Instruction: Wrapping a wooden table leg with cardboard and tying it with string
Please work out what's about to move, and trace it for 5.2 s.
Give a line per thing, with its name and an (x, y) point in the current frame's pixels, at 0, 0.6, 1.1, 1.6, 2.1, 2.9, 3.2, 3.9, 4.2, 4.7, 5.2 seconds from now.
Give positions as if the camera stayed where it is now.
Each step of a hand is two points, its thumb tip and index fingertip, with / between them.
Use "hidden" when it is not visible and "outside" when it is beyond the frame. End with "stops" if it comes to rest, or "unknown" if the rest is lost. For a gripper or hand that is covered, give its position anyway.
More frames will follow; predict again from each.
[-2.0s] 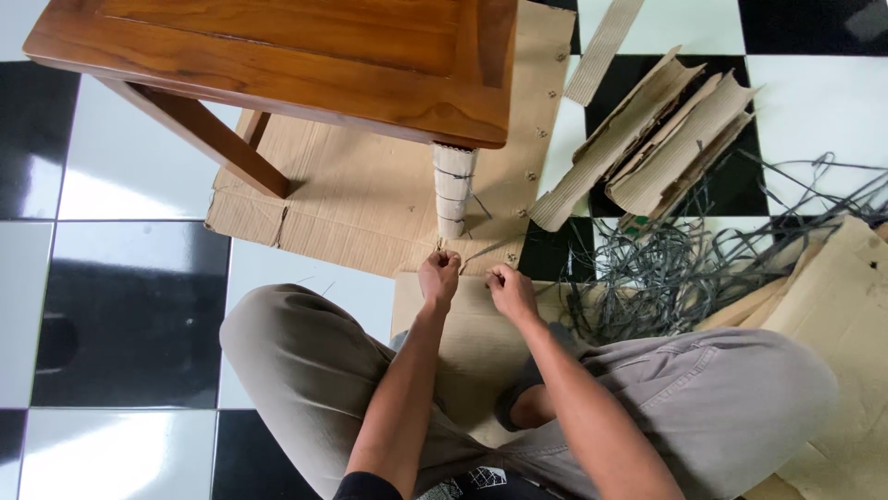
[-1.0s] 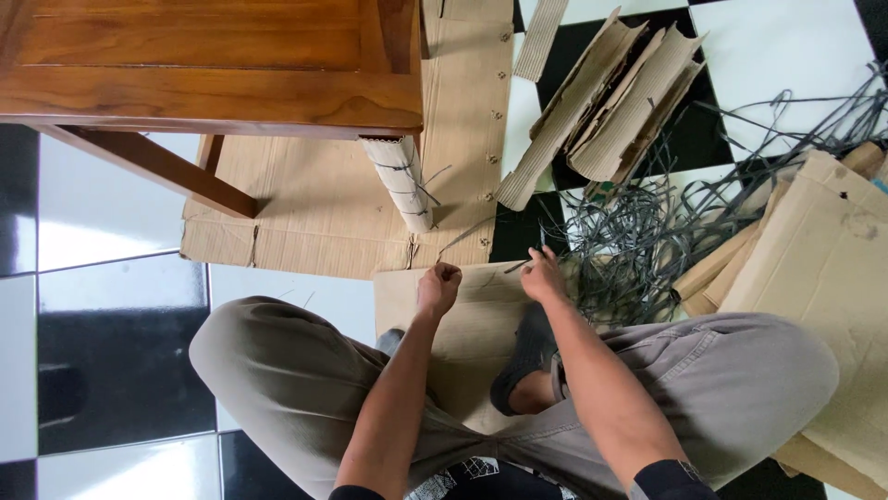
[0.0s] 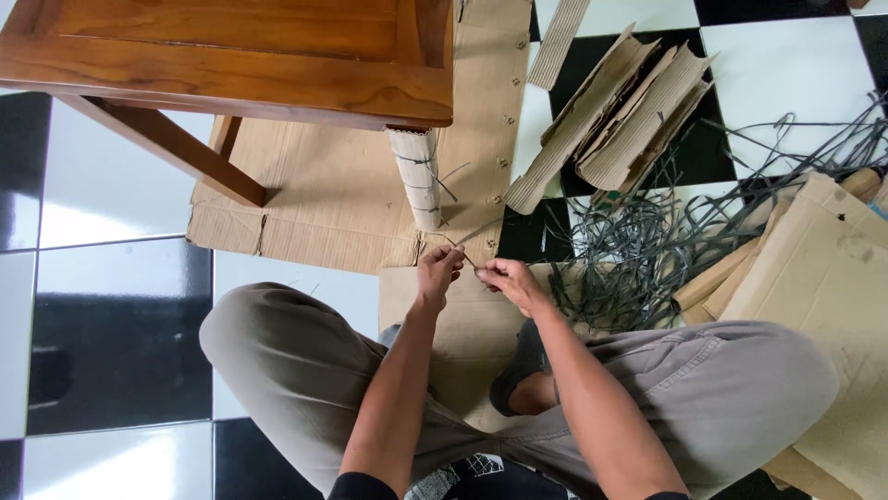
short piece of dark string: (466, 257) (457, 271) (450, 264) (419, 272) (409, 244) (470, 219) (457, 257) (440, 228) (431, 227) (433, 236) (433, 236)
left hand: (462, 249)/(458, 255) (425, 244)/(424, 249) (448, 262)/(448, 265) (405, 268)/(407, 270) (391, 244)/(395, 246) (409, 238)/(415, 221) (425, 244)/(426, 226) (416, 232)/(417, 235) (423, 236)/(426, 242) (435, 236)/(431, 240) (436, 240)/(433, 243)
right hand: (478, 274)/(479, 273) (481, 292)/(486, 296) (449, 282)/(452, 269) (428, 283)/(435, 286) (458, 250)/(463, 255) (483, 217)/(484, 225) (477, 228)/(482, 232) (462, 228)/(461, 234) (445, 233)/(445, 236) (436, 247)/(437, 252) (438, 254)/(440, 255)

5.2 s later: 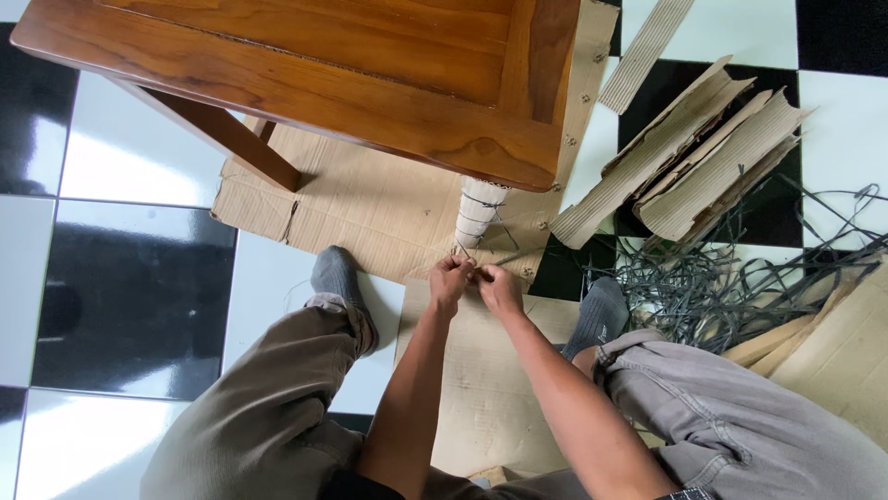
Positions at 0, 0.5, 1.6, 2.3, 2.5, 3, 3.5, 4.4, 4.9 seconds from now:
right hand: (472, 275)/(473, 276) (471, 259)/(470, 257) (484, 264)/(478, 261) (483, 259)/(481, 258) (483, 262)/(480, 258) (484, 264)/(477, 260) (486, 268)/(482, 261) (493, 255)/(493, 257) (484, 267)/(481, 266)

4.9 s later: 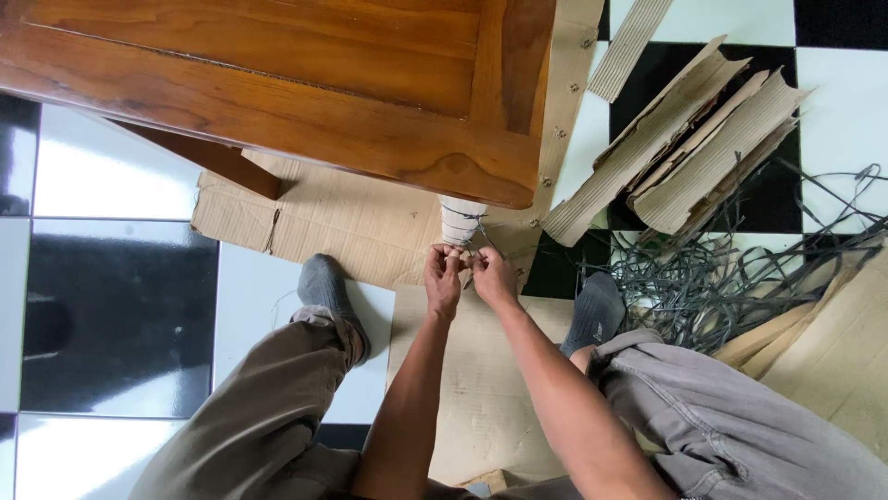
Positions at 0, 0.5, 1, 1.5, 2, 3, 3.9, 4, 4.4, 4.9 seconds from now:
left hand: (455, 247)/(453, 251) (451, 246)/(451, 250) (457, 250)/(453, 254) (472, 258)/(470, 261) (474, 267)/(473, 264) (464, 264)/(462, 260) (466, 257)/(469, 259) stops

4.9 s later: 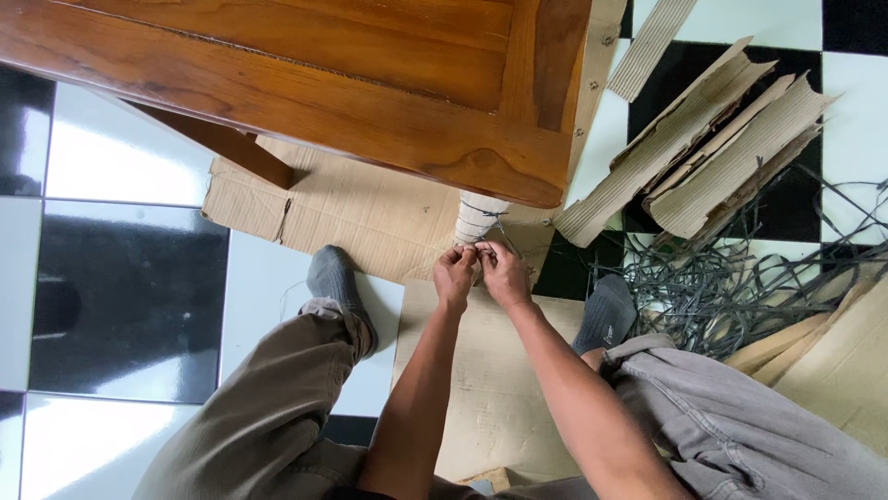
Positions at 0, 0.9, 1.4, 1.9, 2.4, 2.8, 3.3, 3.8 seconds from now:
right hand: (485, 257)/(475, 246) (480, 256)/(478, 250) (481, 253)/(478, 249) (482, 251)/(486, 252) stops

